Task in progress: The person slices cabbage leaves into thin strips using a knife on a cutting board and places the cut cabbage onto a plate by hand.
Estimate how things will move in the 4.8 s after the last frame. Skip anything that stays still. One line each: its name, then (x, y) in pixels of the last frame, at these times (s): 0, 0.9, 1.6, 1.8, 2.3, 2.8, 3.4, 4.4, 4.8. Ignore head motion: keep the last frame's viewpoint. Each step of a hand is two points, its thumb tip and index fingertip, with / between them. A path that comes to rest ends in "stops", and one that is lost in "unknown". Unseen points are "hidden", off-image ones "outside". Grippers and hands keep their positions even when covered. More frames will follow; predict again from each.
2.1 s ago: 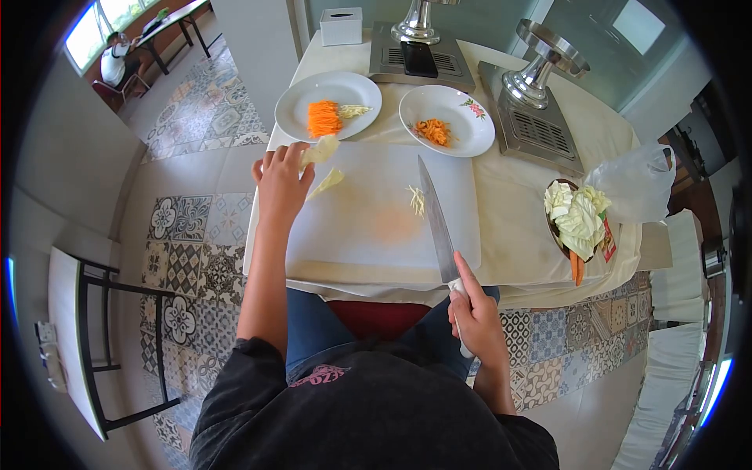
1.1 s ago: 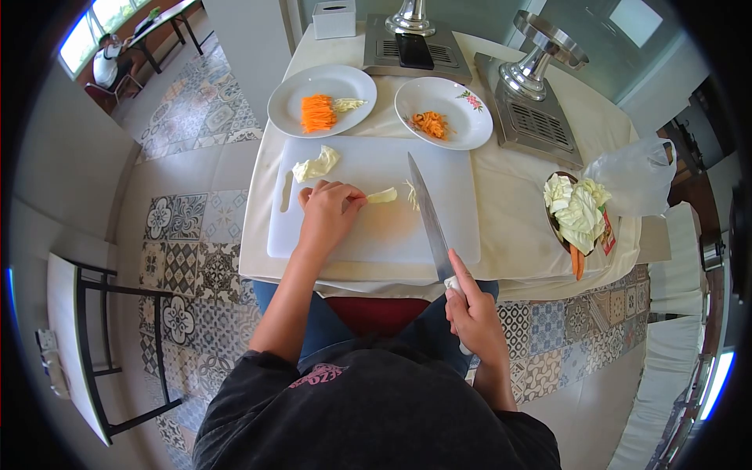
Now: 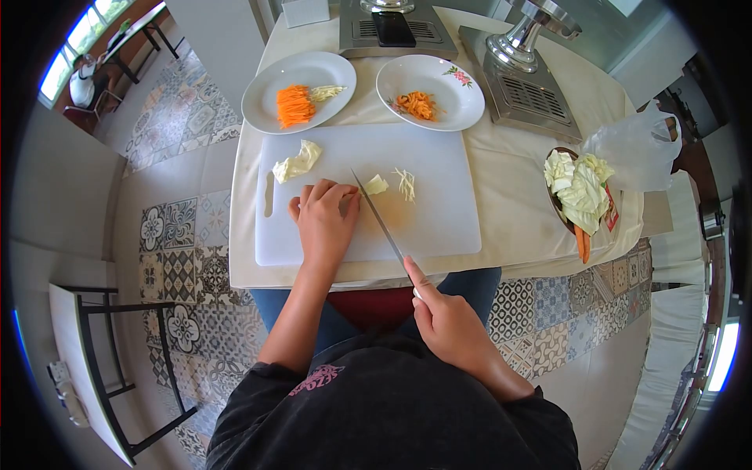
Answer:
kitchen knife with white handle: (385, 231) (380, 202) (428, 211) (425, 213) (425, 214) (420, 220) (411, 221) (403, 221) (408, 229)
small cabbage leaf piece: (376, 184) (376, 184) (337, 155) (317, 169) stops
narrow cabbage stem piece: (349, 197) (346, 200) (340, 205) (340, 205) (349, 202) (358, 198) (378, 199) (373, 194) (374, 194)
left hand: (354, 198)/(352, 193) (342, 199)/(337, 191) (333, 160)/(329, 161) (322, 171)/(313, 164) (352, 207)/(349, 196) (344, 200)/(347, 192) (370, 206)/(367, 195) (376, 205)/(372, 201) (377, 205)/(373, 201)
right hand: (416, 303)/(411, 255) (409, 272)/(406, 223) (449, 286)/(453, 240) (448, 287)/(451, 241) (448, 289)/(451, 244) (445, 293)/(447, 249) (438, 291)/(436, 244) (437, 288)/(427, 245) (447, 294)/(437, 251)

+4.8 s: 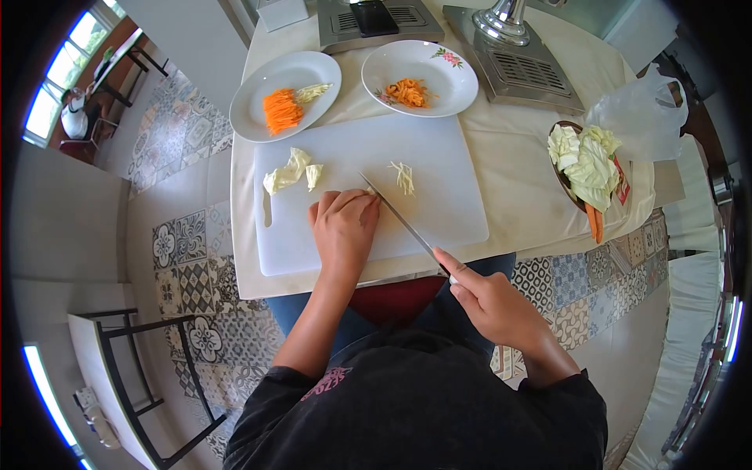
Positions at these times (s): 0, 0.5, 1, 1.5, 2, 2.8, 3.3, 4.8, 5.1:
kitchen knife with white handle: (408, 226) (381, 210) (409, 236) (411, 237) (420, 227) (403, 234) (393, 222) (408, 203) (391, 216)
right hand: (454, 291)/(440, 246) (423, 278)/(409, 235) (455, 306)/(442, 264) (461, 306)/(448, 265) (462, 297)/(452, 255) (445, 303)/(435, 261) (430, 280)/(417, 241) (447, 277)/(439, 234) (434, 287)/(425, 245)

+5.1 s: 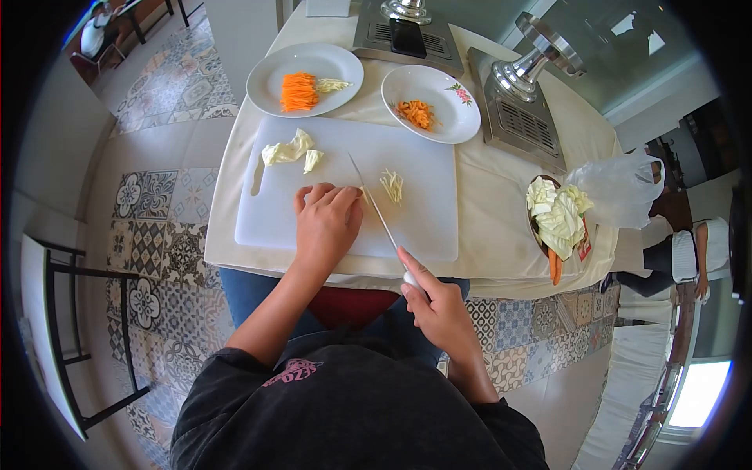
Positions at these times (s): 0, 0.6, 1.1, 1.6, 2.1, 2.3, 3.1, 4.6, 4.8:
kitchen knife with white handle: (380, 215) (375, 216) (371, 208) (373, 212) (395, 202) (396, 203) (396, 200) (392, 219) (392, 218)
small cabbage leaf piece: (313, 160) (313, 160) (313, 160) (313, 160) (313, 160) (313, 160) (313, 160) (348, 183) (356, 190)
left hand: (354, 202)/(356, 196) (356, 202)/(357, 198) (356, 203)/(358, 198) (354, 208)/(357, 198) (378, 205)/(381, 197) (375, 200)/(380, 191) (299, 169)/(294, 160) (345, 192)/(345, 177) (345, 197)/(353, 188)
right hand: (404, 289)/(404, 249) (397, 286)/(396, 247) (391, 274)/(389, 238) (405, 285)/(400, 248) (417, 275)/(412, 241) (416, 275)/(411, 240) (419, 278)/(420, 244) (411, 291)/(412, 257) (411, 292)/(411, 258)

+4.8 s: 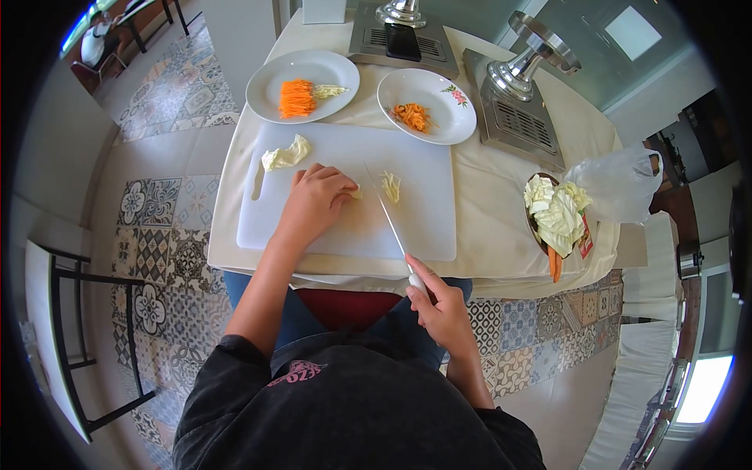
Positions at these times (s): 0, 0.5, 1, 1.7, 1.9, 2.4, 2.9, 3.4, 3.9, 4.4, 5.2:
kitchen knife with white handle: (389, 219) (389, 219) (397, 213) (391, 201) (389, 199) (390, 205) (385, 196) (385, 200) (397, 208) (393, 204) (385, 200)
small cabbage leaf piece: (354, 193) (351, 198) (370, 198) (372, 194) (371, 196) (373, 196) (371, 193) (367, 195) (369, 193) (370, 191) (377, 198)
left hand: (343, 200)/(351, 190) (334, 202)/(349, 194) (362, 215)/(367, 199) (362, 202)/(368, 190) (363, 203)/(367, 192) (363, 202)/(367, 192) (362, 202)/(366, 193) (361, 201)/(364, 191) (358, 206)/(386, 193) (357, 198)/(368, 171) (363, 197)/(370, 193)
right hand: (409, 292)/(409, 258) (410, 291)/(409, 254) (415, 286)/(417, 247) (405, 274)/(406, 237) (403, 276)/(404, 238) (406, 281)/(406, 242) (401, 262)/(399, 229) (402, 272)/(399, 238) (408, 271)/(404, 242) (408, 275)/(411, 234) (404, 283)/(407, 237)

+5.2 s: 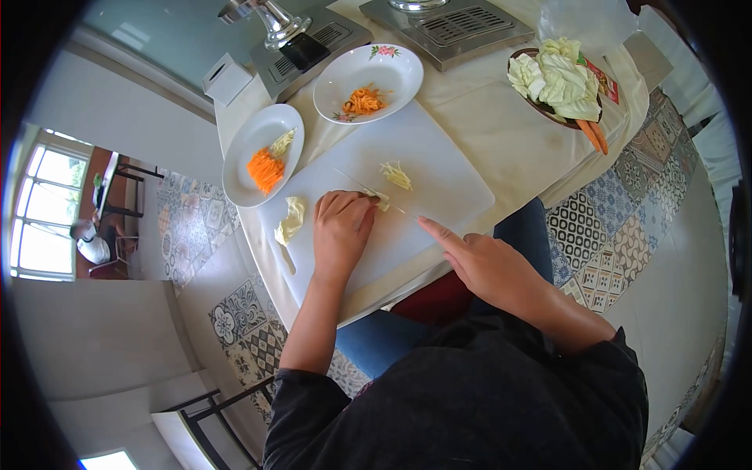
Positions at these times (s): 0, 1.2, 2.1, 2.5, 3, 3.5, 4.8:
kitchen knife with white handle: (385, 201) (379, 198) (401, 198) (405, 199) (425, 198) (426, 201) (400, 210)
left hand: (370, 209)/(371, 202) (370, 211)/(370, 207) (375, 222)/(393, 192) (370, 217)/(378, 176) (378, 209)/(389, 177) (378, 203)/(387, 176) (377, 212)/(371, 205)
right hand: (457, 260)/(428, 218) (444, 255)/(414, 216) (463, 241)/(425, 219) (468, 243)/(432, 221) (487, 245)/(451, 222) (490, 247)/(452, 224) (457, 261)/(433, 223)

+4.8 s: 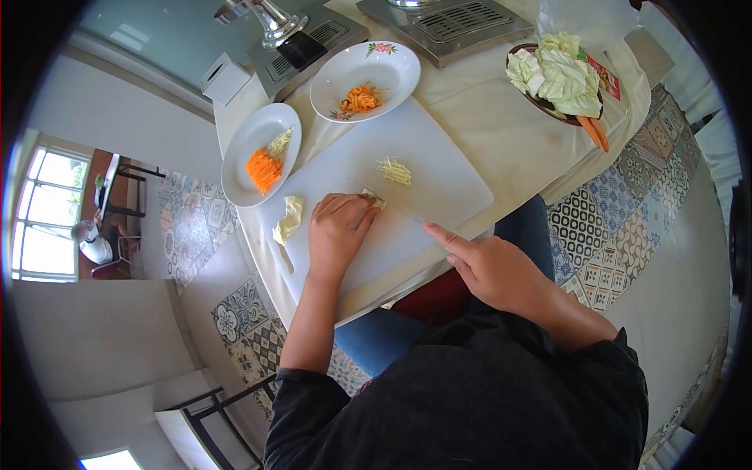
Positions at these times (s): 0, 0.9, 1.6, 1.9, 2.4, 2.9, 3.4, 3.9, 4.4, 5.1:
kitchen knife with white handle: (396, 209) (393, 208) (382, 201) (396, 186) (378, 196) (380, 198) (400, 209) (365, 193) (399, 196) (408, 198)
left hand: (374, 211)/(368, 204) (372, 213)/(368, 208) (370, 213)/(365, 207) (369, 212)/(366, 204) (372, 212)/(367, 204) (373, 211)/(368, 204) (373, 210)/(369, 203) (371, 211)/(366, 208) (371, 212)/(366, 202) (387, 209)/(390, 181)
right hand: (455, 261)/(430, 222) (452, 262)/(427, 222) (447, 249)/(418, 221) (465, 241)/(437, 207) (448, 251)/(420, 213) (447, 249)/(418, 212) (466, 265)/(440, 225) (432, 250)/(405, 216) (462, 243)/(433, 218) (470, 243)/(436, 224)

